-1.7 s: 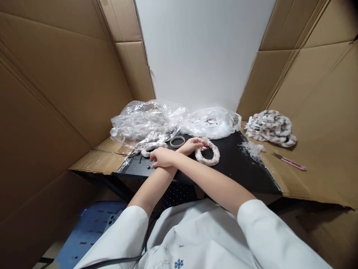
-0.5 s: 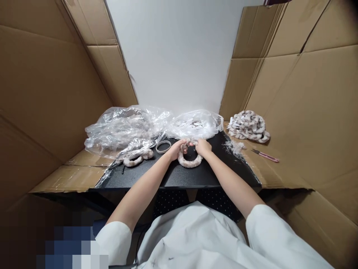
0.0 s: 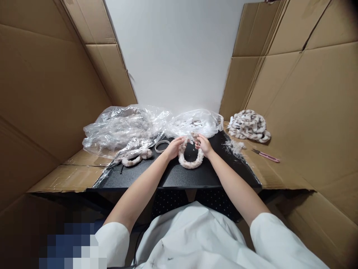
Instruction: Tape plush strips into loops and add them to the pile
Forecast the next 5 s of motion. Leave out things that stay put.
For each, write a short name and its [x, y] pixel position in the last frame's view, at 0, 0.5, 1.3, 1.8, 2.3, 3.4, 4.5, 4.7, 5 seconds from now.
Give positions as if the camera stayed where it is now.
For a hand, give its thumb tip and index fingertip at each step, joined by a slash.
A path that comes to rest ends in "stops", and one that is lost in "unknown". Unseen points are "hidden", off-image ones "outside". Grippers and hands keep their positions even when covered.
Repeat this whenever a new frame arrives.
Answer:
right hand: [194, 135]/[195, 137] [187, 143]/[191, 143] [191, 144]/[193, 143] [190, 143]/[192, 144] [187, 141]/[189, 140] [190, 140]/[188, 139] [189, 141]/[190, 141] stops

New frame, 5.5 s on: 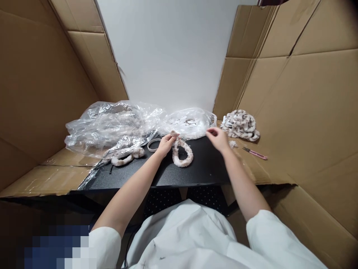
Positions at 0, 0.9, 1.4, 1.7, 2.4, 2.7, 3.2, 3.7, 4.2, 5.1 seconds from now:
white and brown plush strip loop: [182, 153] [173, 156] [173, 158] [173, 158] [177, 159] stops
pink thread snips: [256, 153] [257, 148] [185, 136] [183, 139] [183, 141] stops
left hand: [178, 135]/[180, 136] [177, 134]/[179, 136] [178, 135]/[178, 141] [179, 135]/[177, 142] [179, 141]/[178, 140] [179, 142]/[178, 137] [180, 137]/[177, 141] [182, 140]/[181, 145] stops
right hand: [207, 135]/[206, 134] [260, 145]/[258, 148] [187, 133]/[184, 140] [185, 141]/[182, 145] [183, 141]/[181, 146] [183, 142]/[182, 147] stops

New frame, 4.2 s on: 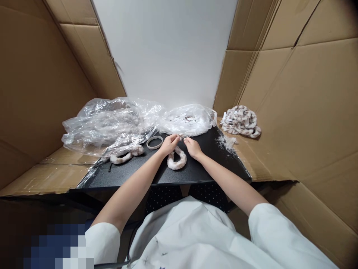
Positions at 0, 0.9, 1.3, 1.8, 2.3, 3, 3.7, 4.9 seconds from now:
white and brown plush strip loop: [177, 156] [178, 157] [178, 156] [177, 153] [177, 156] [179, 161] [179, 155] [184, 148]
pink thread snips: [183, 138] [183, 140] [193, 132] [232, 129] [241, 137] [253, 147] stops
left hand: [181, 138]/[179, 142] [181, 140]/[179, 144] [179, 135]/[177, 141] [178, 133]/[177, 137] [180, 137]/[179, 142] [179, 142]/[178, 146] [179, 132]/[176, 140] [180, 136]/[183, 136]
right hand: [184, 139]/[185, 145] [184, 139]/[183, 145] [194, 133]/[189, 138] [228, 128]/[227, 129] [227, 131]/[228, 131] [188, 124]/[187, 122] [220, 131]/[220, 132] [184, 137]/[186, 143]

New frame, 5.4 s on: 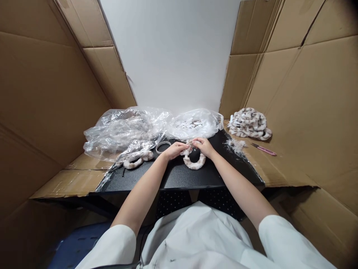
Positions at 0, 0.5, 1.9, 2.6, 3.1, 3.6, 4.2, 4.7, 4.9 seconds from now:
white and brown plush strip loop: [194, 157] [195, 159] [196, 166] [187, 151] [186, 143] [186, 142] [185, 139] stops
thin roll of tape: [163, 147] [163, 147] [160, 143] [189, 139] [187, 139] [189, 139] [188, 141] [189, 143] [190, 143]
left hand: [190, 147]/[190, 150] [191, 147]/[191, 151] [193, 149]/[194, 147] [179, 139]/[182, 137] [185, 137]/[183, 146] [180, 135]/[180, 144] [185, 140]/[185, 145] [185, 140]/[186, 145] [184, 138]/[184, 143]
right hand: [191, 142]/[191, 143] [190, 142]/[192, 144] [168, 147]/[166, 147] [195, 146]/[196, 137] [214, 132]/[212, 133] [195, 140]/[195, 135] [193, 140]/[195, 139] [194, 140]/[197, 144] [196, 142]/[200, 145]

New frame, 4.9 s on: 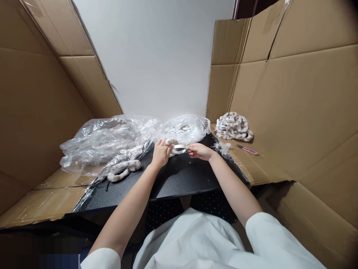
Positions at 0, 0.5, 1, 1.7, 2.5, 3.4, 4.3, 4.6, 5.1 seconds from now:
white and brown plush strip loop: [172, 146] [174, 149] [178, 151] [182, 155] [181, 155] [171, 154] [186, 161] stops
thin roll of tape: [178, 149] [172, 153] [173, 157] [173, 160] [175, 161] [163, 154] stops
short piece of white tape: hidden hidden hidden [193, 153] hidden [209, 138] [187, 154] [186, 156] [185, 157]
left hand: [173, 145]/[173, 150] [173, 146]/[173, 152] [180, 151]/[176, 158] [181, 154]/[179, 158] [180, 153]/[175, 160] [166, 143]/[167, 141] [182, 153]/[181, 154] stops
right hand: [184, 148]/[188, 150] [187, 135]/[191, 139] [186, 151]/[191, 153] [199, 151]/[205, 155] [184, 153]/[186, 153] [207, 133]/[209, 130] [182, 150]/[185, 150] [181, 152]/[183, 152] [181, 153]/[184, 152]

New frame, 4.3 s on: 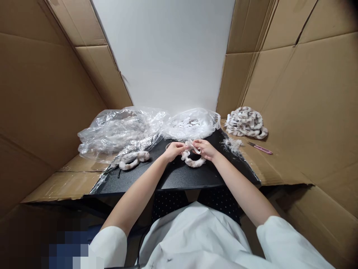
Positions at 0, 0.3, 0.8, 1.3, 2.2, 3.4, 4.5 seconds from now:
short piece of white tape: [195, 148] [194, 150] [193, 151] [192, 150] hidden hidden [189, 153]

